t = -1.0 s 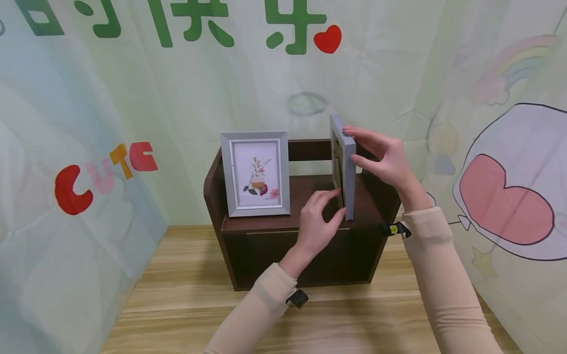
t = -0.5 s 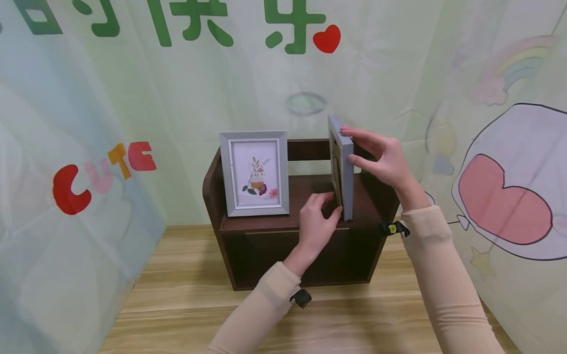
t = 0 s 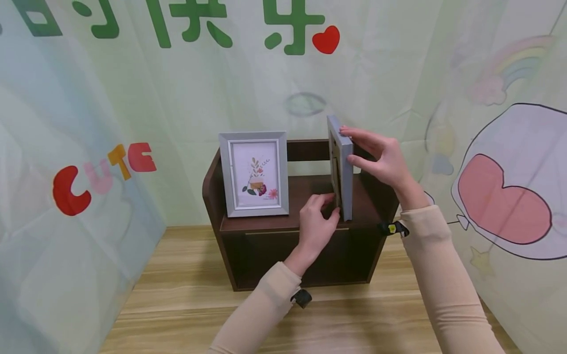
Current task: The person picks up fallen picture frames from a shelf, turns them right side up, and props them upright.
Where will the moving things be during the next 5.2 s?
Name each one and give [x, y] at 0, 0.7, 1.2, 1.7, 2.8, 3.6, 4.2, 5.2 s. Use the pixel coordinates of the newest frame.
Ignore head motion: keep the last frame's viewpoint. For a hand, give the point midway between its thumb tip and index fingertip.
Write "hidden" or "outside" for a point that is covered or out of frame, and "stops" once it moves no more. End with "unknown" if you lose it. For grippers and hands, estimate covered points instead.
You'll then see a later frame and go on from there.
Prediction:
gold picture frame with leaf print: [340, 167] [336, 167] [332, 169] [331, 170] [331, 169] stops
left hand: [325, 202] [304, 200] [297, 200] [296, 199] [326, 189] [327, 187] [310, 184] [296, 184]
right hand: [335, 147] [324, 149] [315, 150] [315, 149] [323, 157] [319, 160] [325, 162] [339, 169]

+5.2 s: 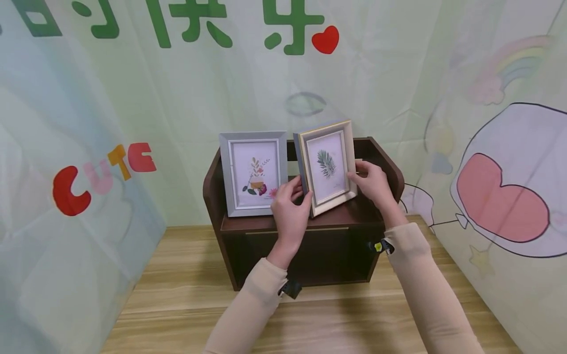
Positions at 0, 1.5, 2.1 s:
right hand: [339, 168] [352, 176] [351, 176]

